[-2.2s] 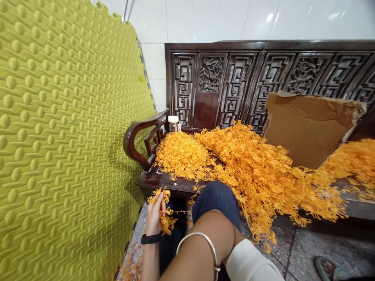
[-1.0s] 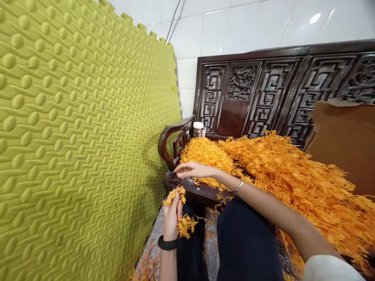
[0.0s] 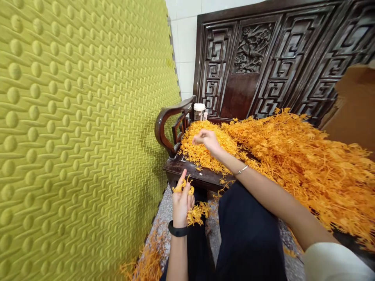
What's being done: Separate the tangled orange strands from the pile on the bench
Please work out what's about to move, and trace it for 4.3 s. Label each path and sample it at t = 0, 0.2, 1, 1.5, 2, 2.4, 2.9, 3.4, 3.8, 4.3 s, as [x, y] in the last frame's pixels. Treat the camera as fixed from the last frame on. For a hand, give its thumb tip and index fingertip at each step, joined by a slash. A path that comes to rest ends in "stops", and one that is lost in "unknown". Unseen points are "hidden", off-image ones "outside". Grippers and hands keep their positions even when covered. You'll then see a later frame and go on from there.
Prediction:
orange plastic branching sprig: [192, 203] [194, 200] [190, 193] [189, 197] [190, 200] [189, 203] [189, 204] [196, 200] [195, 195] [191, 201]
left hand: [189, 183]/[185, 172] [192, 182]/[189, 172] [183, 180]/[183, 173] [186, 181]/[188, 185] [192, 183]/[192, 186] [184, 186]/[186, 183] [182, 188]/[175, 171] [191, 182]/[193, 177] [189, 182]/[190, 179] [189, 183]/[191, 187]
right hand: [193, 141]/[199, 143] [208, 130]/[213, 130] [191, 167]/[187, 167] [190, 182]/[191, 174] [190, 176]/[190, 176] [187, 179]/[188, 178] [182, 176]/[181, 176] [216, 129]/[217, 129] [201, 139]/[202, 141] [182, 186]/[182, 184]

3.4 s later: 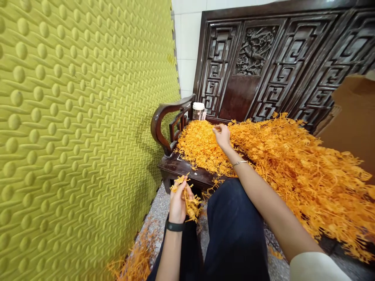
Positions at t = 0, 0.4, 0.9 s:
left hand: [185, 182]/[187, 176] [183, 181]/[184, 179] [182, 182]/[184, 186]
right hand: [213, 129]/[215, 129] [198, 138]/[198, 141] [176, 185]/[176, 183]

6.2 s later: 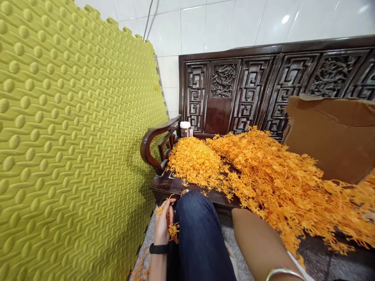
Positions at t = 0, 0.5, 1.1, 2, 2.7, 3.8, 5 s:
orange plastic branching sprig: [171, 223] [175, 223] [181, 225] [184, 222] [184, 218] [183, 209] [191, 216]
left hand: [170, 201]/[175, 200] [170, 201]/[176, 200] [180, 202]/[181, 210] [176, 198]/[181, 194] [179, 200]/[179, 194] [171, 198]/[166, 187] [186, 198]/[182, 195]

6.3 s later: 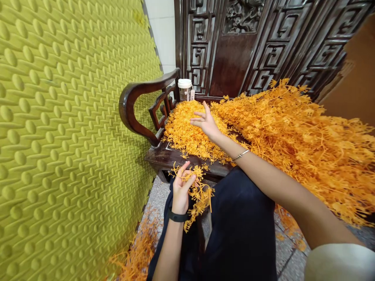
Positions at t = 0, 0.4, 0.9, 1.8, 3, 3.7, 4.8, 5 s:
orange plastic branching sprig: [198, 192] [189, 187] [190, 189] [179, 202] [171, 218] [181, 208] [184, 190] [184, 191]
left hand: [195, 176]/[189, 163] [183, 173]/[178, 164] [182, 172]/[180, 170] [173, 174]/[172, 168] [157, 186]/[159, 189] [169, 178]/[170, 179] [168, 172]/[170, 172] [172, 173]/[170, 176]
right hand: [191, 122]/[198, 103] [184, 169]/[182, 168] [179, 162]/[181, 164] [171, 167]/[173, 165] [156, 175]/[160, 175] [166, 140]/[168, 140] [170, 170]/[174, 170] [169, 168]/[170, 169]

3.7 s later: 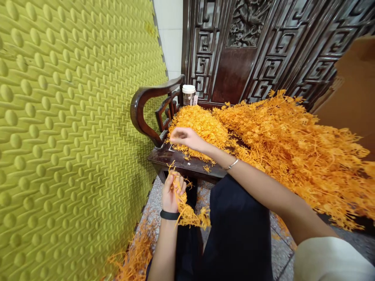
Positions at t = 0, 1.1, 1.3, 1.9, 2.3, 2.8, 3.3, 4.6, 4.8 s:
orange plastic branching sprig: [185, 205] [187, 189] [187, 190] [185, 188] [184, 188] [183, 191] [197, 192] [184, 187] [181, 197]
left hand: [173, 176]/[174, 177] [173, 171]/[174, 172] [177, 173]/[174, 175] [181, 174]/[180, 169] [179, 177]/[181, 172] [174, 186]/[173, 188] [194, 178]/[194, 165] [181, 173]/[180, 169] [178, 174]/[179, 173]
right hand: [173, 141]/[174, 141] [175, 169]/[178, 170] [174, 167]/[175, 168] [177, 169]/[181, 168] [176, 170]/[181, 168] [176, 170]/[180, 169] [197, 118]/[198, 110] [181, 169]/[182, 169] [180, 171]/[182, 171]

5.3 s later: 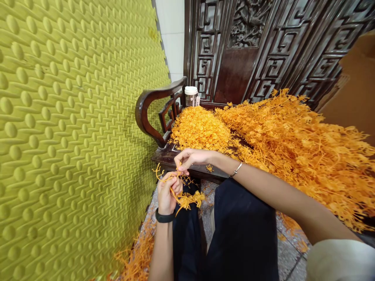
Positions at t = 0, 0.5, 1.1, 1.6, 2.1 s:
orange plastic branching sprig: [182, 197] [180, 200] [191, 203] [194, 197] [193, 194]
left hand: [176, 178]/[178, 177] [171, 181]/[173, 182] [177, 171]/[189, 168] [169, 170]/[182, 162] [169, 170]/[178, 168]
right hand: [181, 173]/[182, 172] [174, 175]/[178, 172] [201, 122]/[201, 118] [187, 140]/[186, 141] [180, 185]/[177, 182]

